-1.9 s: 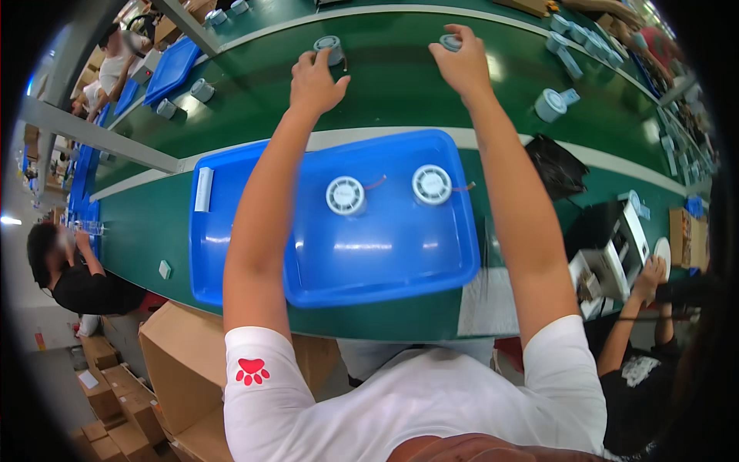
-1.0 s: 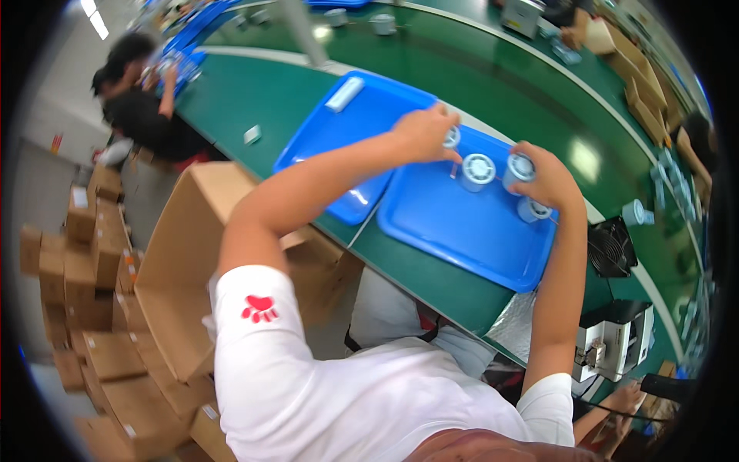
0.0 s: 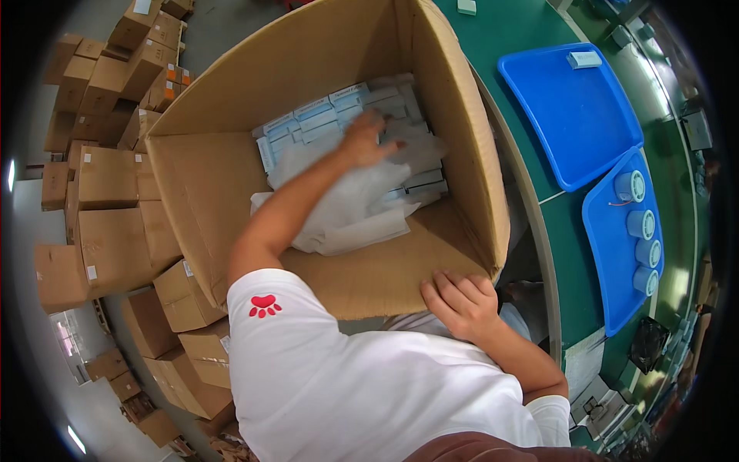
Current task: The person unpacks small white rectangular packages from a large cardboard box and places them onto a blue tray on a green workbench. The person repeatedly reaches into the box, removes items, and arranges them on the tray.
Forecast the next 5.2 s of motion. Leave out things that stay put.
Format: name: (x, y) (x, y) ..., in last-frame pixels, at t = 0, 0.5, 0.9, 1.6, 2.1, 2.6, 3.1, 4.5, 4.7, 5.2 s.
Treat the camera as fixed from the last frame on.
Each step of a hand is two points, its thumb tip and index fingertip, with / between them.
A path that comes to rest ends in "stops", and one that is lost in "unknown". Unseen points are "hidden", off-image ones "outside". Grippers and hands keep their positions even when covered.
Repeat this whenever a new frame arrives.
large open cardboard box: (335, 167) (335, 176) (339, 180) (343, 177) (344, 150) (337, 132) (340, 148) (347, 163) stops
white foam wrapping sheet: (346, 191) (334, 187) (355, 219) stops
bunch of white rectangular packages: hidden hidden hidden (403, 130) (321, 83) (597, 102) (604, 125) stops
left hand: (400, 152)/(391, 123) (372, 166)/(382, 158) (430, 146)/(434, 119) (421, 170)/(418, 118) (322, 93)/(311, 60) (581, 130)/(597, 56) (618, 115)/(647, 85) (367, 139)/(355, 114) (379, 145)/(370, 108) (380, 167)/(379, 116)
right hand: (438, 295)/(431, 284) (436, 301)/(431, 294) (438, 304)/(433, 299) (437, 306)/(431, 297) (422, 303)/(425, 298) (401, 277)/(406, 271) (418, 293)/(416, 282) (433, 301)/(431, 293) stops

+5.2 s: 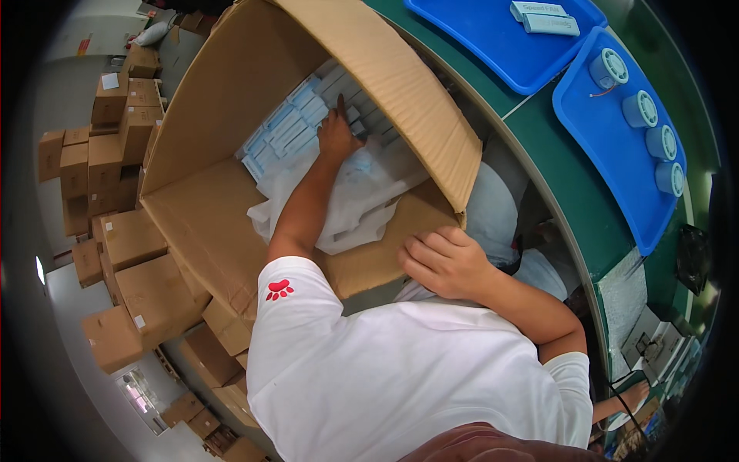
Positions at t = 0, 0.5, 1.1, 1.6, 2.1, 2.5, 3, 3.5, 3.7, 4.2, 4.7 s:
large open cardboard box: (312, 152) (313, 153) (310, 154) (310, 152) (310, 149) (302, 153) (308, 159) (312, 152) (310, 149) (315, 151) (325, 141)
bunch of white rectangular packages: hidden hidden hidden hidden (362, 113) (360, 116) (362, 123) (362, 131) (342, 119) outside (479, 8)
left hand: (361, 145)/(342, 99) (362, 147)/(338, 106) (359, 153)/(348, 109) (366, 142)/(341, 108) (369, 130)/(347, 100) (365, 138)/(361, 102) (372, 140)/(365, 108) (373, 137)/(370, 112) (353, 125)/(341, 104) (357, 3)/outside outside
right hand: (416, 260)/(411, 252) (418, 264)/(410, 253) (417, 261)/(409, 251) (421, 265)/(412, 253) (419, 264)/(411, 254) (417, 262)/(408, 250) (415, 263)/(411, 257) (411, 261)/(404, 253) (410, 262)/(407, 255) (406, 260)/(404, 251) (401, 267)/(396, 256)

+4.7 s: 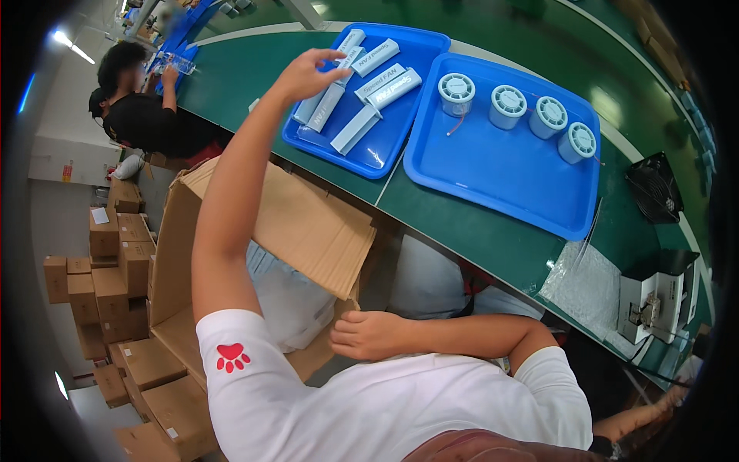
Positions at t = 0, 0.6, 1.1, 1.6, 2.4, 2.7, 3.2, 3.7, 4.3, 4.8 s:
large open cardboard box: (260, 271) (265, 251) (262, 258) (252, 290) (257, 297) (258, 294) (254, 286) (256, 286) (254, 291) (256, 293)
bunch of white rectangular packages: hidden hidden hidden hidden hidden (337, 235) (322, 238) (247, 246) (359, 89) (364, 105)
left hand: (350, 76)/(344, 58) (371, 60)/(366, 54) (255, 40)/(254, 32) (302, 267)/(290, 246) (317, 238)/(320, 221) (362, 248)/(343, 222) (350, 247)/(325, 222) (252, 251)/(235, 241) (365, 117)/(338, 69) (219, 232)/(205, 232)
right hand: (347, 347)/(339, 340) (343, 348)/(332, 340) (348, 344)/(337, 339) (359, 335)/(346, 332) (361, 337)/(352, 335) (366, 339)/(355, 336) (366, 341)/(354, 337) (361, 341)/(349, 336) (347, 339)/(340, 334) (365, 340)/(351, 337)

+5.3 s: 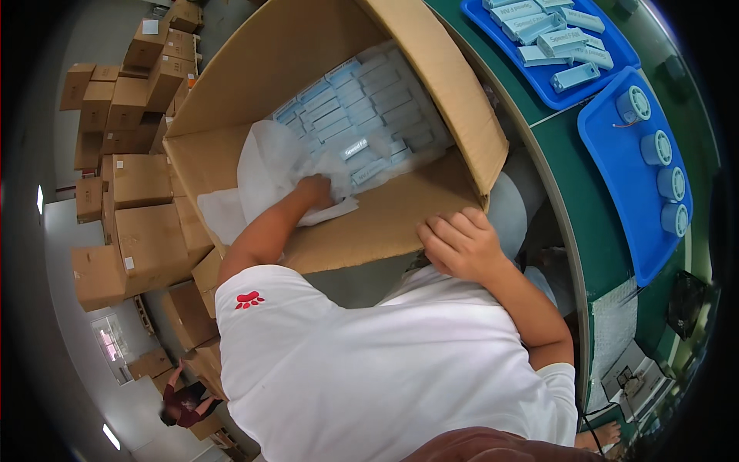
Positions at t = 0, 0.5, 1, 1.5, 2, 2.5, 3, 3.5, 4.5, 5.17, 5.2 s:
large open cardboard box: (341, 133) (340, 117) (328, 118) (352, 118) (333, 138) (314, 156) (323, 158) (323, 156) (347, 109) (306, 143) (299, 147)
white foam wrapping sheet: (283, 173) (278, 178) (278, 178) (278, 178) (278, 178) (278, 178) (278, 178) (277, 183) (258, 170) stops
bunch of white rectangular packages: (356, 148) (362, 134) (338, 154) (388, 163) (346, 154) (348, 164) (342, 166) (222, 135) outside hidden hidden
left hand: (334, 205)/(327, 188) (372, 157)/(361, 133) (341, 152)/(336, 143) (375, 172)/(368, 146) (355, 155)/(350, 146) (377, 159)/(374, 145) (372, 157)/(360, 156) (247, 111)/(233, 125) (597, 21)/outside (491, 22)/(476, 5) (463, 36)/(449, 28)
right hand: (434, 240)/(426, 229) (436, 242)/(428, 228) (426, 245)/(423, 234) (423, 242)/(425, 233) (436, 245)/(427, 232) (446, 240)/(431, 226) (446, 251)/(436, 239) (442, 245)/(432, 231) (428, 236)/(416, 222) (443, 215)/(426, 203) (444, 212)/(428, 200)

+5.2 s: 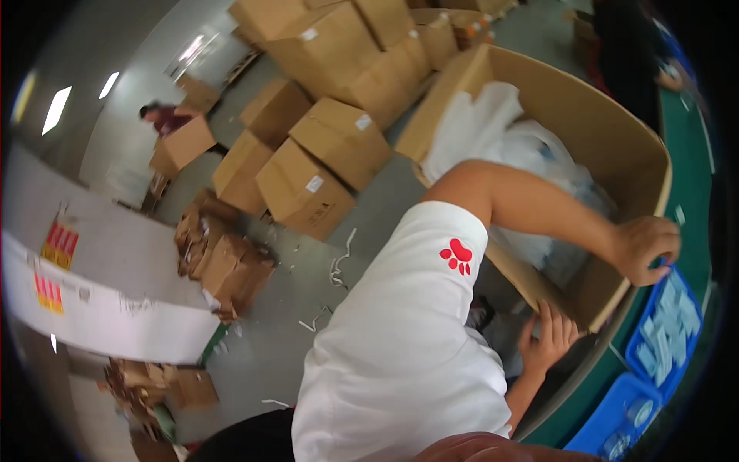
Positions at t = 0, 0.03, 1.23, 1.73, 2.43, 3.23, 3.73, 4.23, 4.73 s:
large open cardboard box: (543, 185) (538, 181) (572, 216) (586, 221) (571, 213) (552, 202) (551, 203) (552, 209) (523, 184)
white foam wrapping sheet: (502, 150) (502, 150) (502, 150) (502, 150) (502, 150) (470, 143) (518, 157) (542, 179) (618, 240)
bunch of white rectangular packages: hidden hidden (521, 246) (552, 195) (693, 306) (687, 296) (687, 296) hidden hidden
bunch of white rectangular packages: hidden hidden hidden hidden hidden (509, 220) (509, 220) (509, 220) (524, 222)
left hand: (661, 279)/(668, 264) (646, 265)/(649, 253) (513, 250)/(538, 245) (560, 203)/(564, 182) (685, 313)/(708, 290) (463, 180)/(487, 169) (511, 196)/(522, 195) (484, 224)/(507, 208) (498, 244)/(531, 212)
right hand: (533, 314)/(539, 298) (537, 314)/(542, 299) (508, 322)/(515, 311) (514, 297)/(525, 291) (512, 309)/(520, 304) (525, 316)/(530, 308) (525, 320)/(529, 312) (522, 324)/(528, 314) (526, 330)/(533, 314)

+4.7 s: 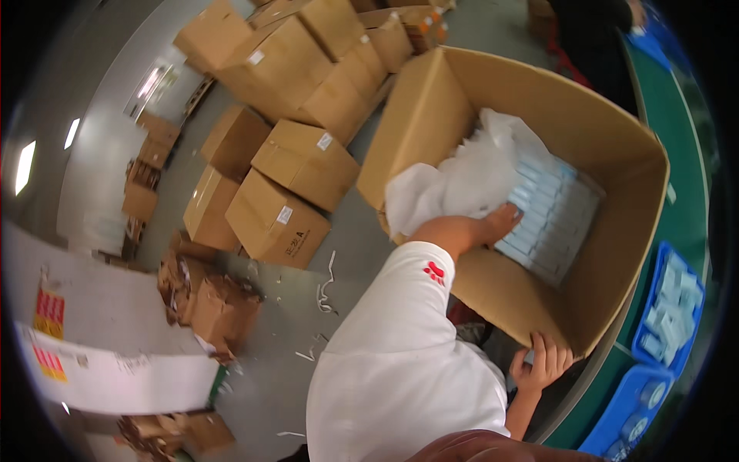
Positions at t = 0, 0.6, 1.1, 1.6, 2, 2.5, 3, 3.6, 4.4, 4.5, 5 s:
large open cardboard box: (514, 196) (527, 207) (567, 188) (586, 230) (587, 231) (584, 214) (581, 223) (551, 216) (560, 212) (565, 210) (574, 212)
white foam wrapping sheet: (456, 179) (456, 179) (456, 179) (456, 179) (456, 179) (456, 179) (456, 179) (459, 180) (491, 183) stops
bunch of white rectangular packages: (514, 225) (523, 237) (641, 386) (672, 349) (681, 350) (676, 343) stops
left hand: (489, 250)/(520, 213) (509, 256)/(534, 215) (622, 398)/(663, 409) (646, 355)/(689, 347) unknown
right hand: (531, 348)/(537, 332) (523, 349)/(529, 338) (515, 335)/(524, 327) (524, 323)/(531, 314) (522, 328)/(529, 323) (523, 327)/(532, 316) (526, 334)/(532, 325) (520, 347)/(525, 339) (518, 346)/(525, 338) (519, 343)/(525, 336) (520, 329)/(531, 322)

